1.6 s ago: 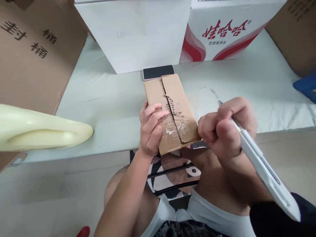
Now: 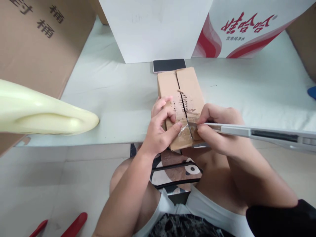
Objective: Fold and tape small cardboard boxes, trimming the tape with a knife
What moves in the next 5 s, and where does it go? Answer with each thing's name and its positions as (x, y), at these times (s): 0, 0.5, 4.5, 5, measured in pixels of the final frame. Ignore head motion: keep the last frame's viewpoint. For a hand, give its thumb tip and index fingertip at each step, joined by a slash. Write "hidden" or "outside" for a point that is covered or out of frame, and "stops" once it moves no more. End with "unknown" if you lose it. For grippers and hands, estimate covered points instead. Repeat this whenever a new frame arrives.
small taped cardboard box with black scribbles: (182, 107) (181, 108) (168, 77) outside
white utility knife: (252, 133) (254, 128) (231, 112) outside
left hand: (184, 125)/(173, 125) (184, 125)/(173, 125) (127, 91)/(130, 95) (134, 99)/(141, 97)
right hand: (199, 127)/(203, 130) (201, 131)/(206, 136) (206, 101)/(202, 103) outside

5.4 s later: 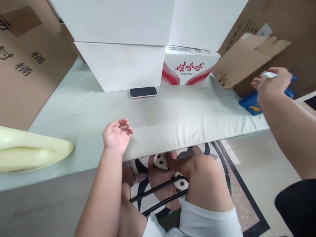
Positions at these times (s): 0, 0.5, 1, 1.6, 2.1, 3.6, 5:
small taped cardboard box with black scribbles: (246, 91) (214, 86) stops
white utility knife: (247, 136) (204, 127) (151, 134) (140, 126) (140, 122) (133, 118) (123, 126)
left hand: (118, 122)/(125, 121) (115, 125)/(121, 126) (155, 141)/(153, 136) (147, 128)/(142, 129) (142, 124)/(141, 129) (134, 123)/(136, 126) (109, 128)/(125, 121)

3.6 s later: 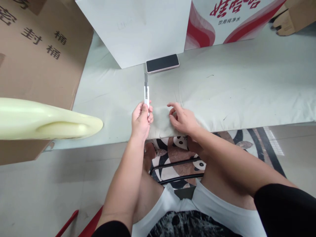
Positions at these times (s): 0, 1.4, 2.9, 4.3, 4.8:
white utility knife: (147, 94) (135, 104) (124, 95) (130, 94) (132, 97)
left hand: (148, 100)/(150, 103) (121, 105)/(138, 98) (139, 119)/(131, 90) (143, 115)/(127, 90) (143, 115)/(127, 90)

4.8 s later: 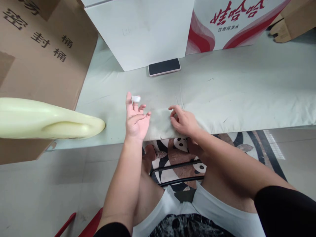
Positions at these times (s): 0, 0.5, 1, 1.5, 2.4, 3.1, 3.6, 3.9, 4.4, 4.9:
white utility knife: (135, 99) (130, 95) (131, 97) (127, 99) (138, 97) (130, 91) (132, 96) (133, 99) (137, 99) (122, 105)
left hand: (146, 117)/(131, 92) (146, 117)/(132, 92) (146, 118)/(132, 90) (146, 119)/(132, 91) (146, 118)/(137, 94) (147, 119)/(132, 91) (148, 118)/(131, 90) (150, 117)/(130, 90) (148, 118)/(132, 91) (116, 102)/(121, 102)

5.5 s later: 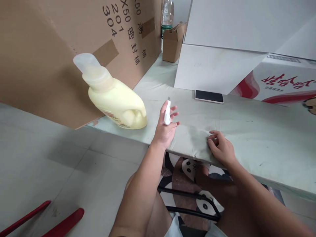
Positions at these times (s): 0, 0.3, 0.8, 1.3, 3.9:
white utility knife: (168, 112) (169, 110) (190, 118) (211, 132) (212, 117)
left hand: (178, 124)/(169, 101) (180, 127)/(171, 101) (194, 125)/(193, 111) (209, 139)/(221, 133) (184, 37)/(179, 40)
right hand: (209, 140)/(209, 134) (210, 139)/(208, 133) (211, 139)/(209, 132) (212, 142)/(210, 134) (207, 119)/(206, 123)

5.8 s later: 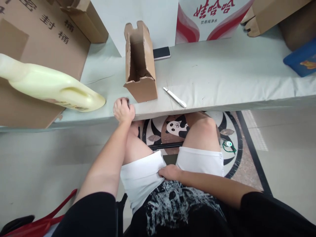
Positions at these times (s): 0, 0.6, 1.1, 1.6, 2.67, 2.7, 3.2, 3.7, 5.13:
narrow open brown cardboard box: (140, 64) (140, 64) (140, 64) (140, 64) (136, 67) (136, 68) (144, 78) (140, 85) (130, 50)
left hand: (130, 106)/(129, 100) (129, 106)/(129, 100) (130, 105)/(129, 100) (130, 105)/(129, 100) (112, 28)/(103, 16) (112, 28)/(103, 16) (115, 58)/(111, 41) (115, 67)/(103, 55) unknown
right hand: (162, 182)/(160, 177) (159, 177)/(160, 173) (157, 160)/(157, 155) (152, 157)/(152, 156) (142, 88)/(139, 79) (142, 88)/(139, 80) (161, 72)/(162, 63) (159, 79)/(154, 73) (156, 71)/(147, 54)

